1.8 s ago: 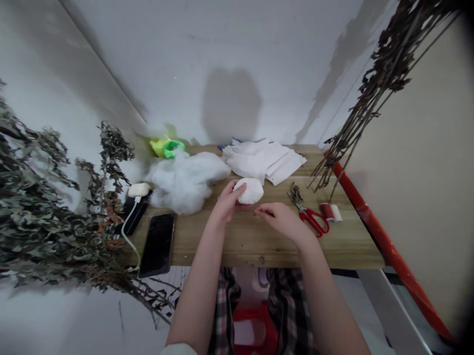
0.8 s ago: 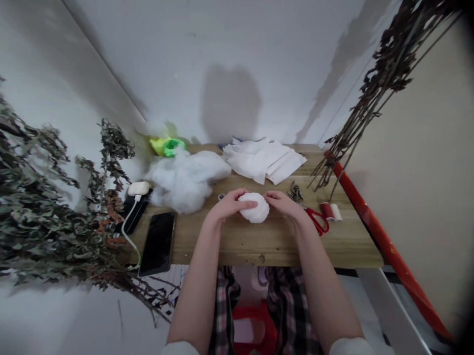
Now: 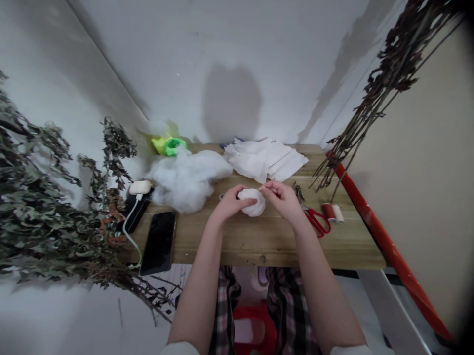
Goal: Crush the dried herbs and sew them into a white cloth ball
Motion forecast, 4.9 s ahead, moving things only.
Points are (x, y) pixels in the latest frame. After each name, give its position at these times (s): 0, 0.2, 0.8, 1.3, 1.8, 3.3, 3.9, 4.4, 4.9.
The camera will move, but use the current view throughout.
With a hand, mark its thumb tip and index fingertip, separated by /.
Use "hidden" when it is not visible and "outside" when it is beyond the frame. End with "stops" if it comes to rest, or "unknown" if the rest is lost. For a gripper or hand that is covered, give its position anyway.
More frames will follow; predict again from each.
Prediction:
white stuffed cloth ball: (252, 202) (251, 198) (248, 192) (247, 189) (249, 190) (245, 199) (252, 216) (251, 209) (246, 207)
pale purple thread spool: (221, 196) (221, 196) (221, 196) (221, 196) (221, 196) (221, 196) (221, 196) (221, 196) (227, 188)
left hand: (256, 201)/(252, 194) (256, 197)/(252, 187) (249, 187)/(247, 182) (246, 182)/(245, 181) (246, 183)/(249, 183) (245, 191)/(246, 190) (259, 214)/(250, 208) (255, 196)/(249, 203) (252, 196)/(246, 201)
right hand: (262, 189)/(260, 192) (261, 193)/(259, 197) (257, 204)/(255, 207) (255, 206)/(255, 211) (257, 204)/(254, 208) (258, 198)/(260, 201) (252, 197)/(256, 202) (255, 197)/(253, 197) (257, 200)/(257, 203)

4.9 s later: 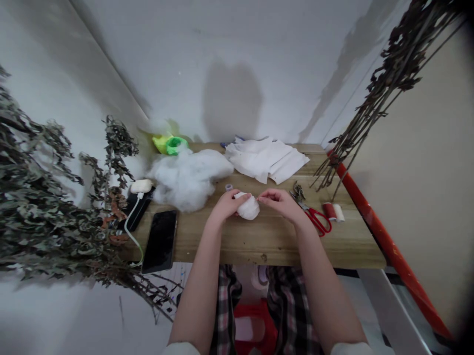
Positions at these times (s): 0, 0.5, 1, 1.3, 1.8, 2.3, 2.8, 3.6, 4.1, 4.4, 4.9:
white stuffed cloth ball: (247, 206) (245, 199) (244, 195) (243, 193) (246, 203) (250, 202) (249, 211) (249, 208) (245, 200) (242, 194) (243, 193)
pale purple thread spool: (229, 187) (256, 191) (257, 195) stops
left hand: (253, 195)/(247, 200) (249, 188)/(245, 193) (245, 183)/(242, 189) (242, 181)/(241, 188) (247, 192)/(245, 196) (248, 200)/(249, 192) (251, 207)/(252, 206) (255, 202)/(249, 205) (247, 194)/(246, 195) (240, 187)/(237, 186) (240, 186)/(240, 185)
right hand: (259, 199)/(258, 202) (251, 212)/(250, 215) (248, 212)/(245, 216) (248, 212)/(245, 215) (250, 211)/(245, 211) (254, 208)/(246, 205) (252, 198)/(254, 205) (250, 196)/(256, 202) (251, 203)/(255, 209) (252, 209)/(254, 216) (249, 212)/(250, 219)

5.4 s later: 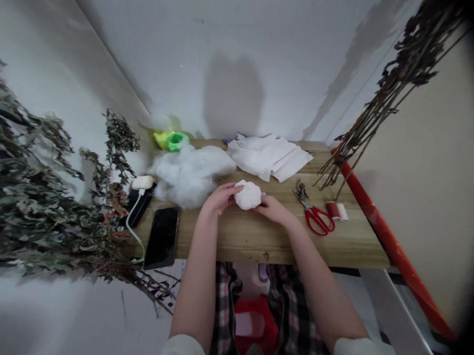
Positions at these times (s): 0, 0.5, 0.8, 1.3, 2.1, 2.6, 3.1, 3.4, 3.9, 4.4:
white stuffed cloth ball: (248, 194) (249, 208) (249, 215) (249, 210) (245, 191) stops
left hand: (245, 188)/(245, 185) (250, 201)/(250, 199) (254, 209)/(248, 204) (254, 200)/(247, 201) (242, 183)/(242, 184) (249, 199)/(247, 192) (244, 188)/(241, 180) (243, 186)/(243, 185) (249, 189)/(250, 189) (252, 190)/(248, 188)
right hand: (251, 208)/(248, 209) (255, 205)/(252, 210) (253, 199)/(247, 201) (255, 193)/(252, 195) (252, 203)/(248, 208) stops

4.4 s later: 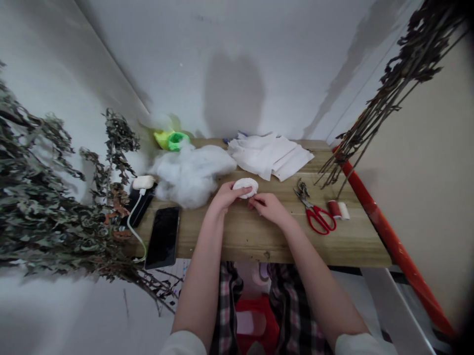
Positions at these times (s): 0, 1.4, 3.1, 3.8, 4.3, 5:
white stuffed cloth ball: (246, 187) (245, 186) (244, 189) (243, 186) (247, 196) (246, 199)
pale purple thread spool: (259, 210) (259, 210) (253, 199) stops
left hand: (253, 190)/(249, 187) (245, 179)/(247, 186) (241, 177)/(248, 190) (240, 179)/(250, 189) (248, 184)/(248, 194) (253, 204)/(245, 193)
right hand: (251, 202)/(249, 209) (253, 200)/(251, 206) (256, 195)/(256, 201) (257, 192)/(257, 197) (258, 192)/(258, 198) (256, 191)/(255, 195)

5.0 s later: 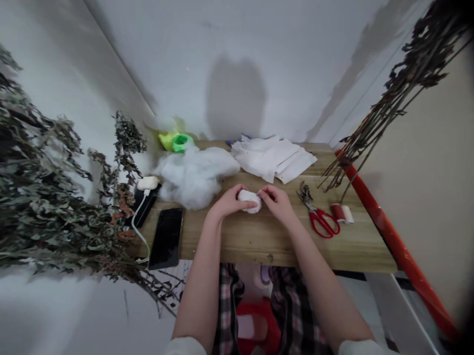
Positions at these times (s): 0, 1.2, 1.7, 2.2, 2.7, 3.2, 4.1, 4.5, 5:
white stuffed cloth ball: (250, 201) (245, 187) (249, 186) (248, 187) (248, 189) (252, 200) (248, 196) (245, 187) (249, 187)
left hand: (256, 206)/(249, 195) (247, 179)/(246, 187) (244, 176)/(248, 188) unknown
right hand: (259, 193)/(258, 197) (252, 200)/(250, 204) (250, 201)/(246, 204) (248, 202)/(244, 203) (250, 201)/(250, 206) (258, 201)/(256, 203) (260, 191)/(262, 195) (255, 194)/(256, 200) (252, 196)/(252, 201)

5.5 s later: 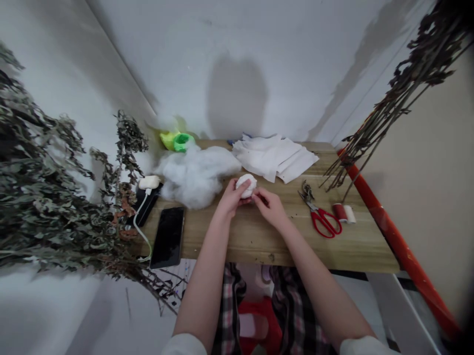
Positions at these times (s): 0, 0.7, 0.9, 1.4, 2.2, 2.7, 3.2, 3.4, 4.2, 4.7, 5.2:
left hand: (251, 180)/(246, 182) (248, 178)/(249, 179) (246, 176)/(249, 179) (244, 180)/(249, 180) (238, 175)/(249, 179) (239, 176)/(251, 182) (242, 177)/(252, 181) (241, 176)/(249, 178) (250, 185)/(248, 183) (242, 179)/(246, 181) (247, 184)/(252, 186)

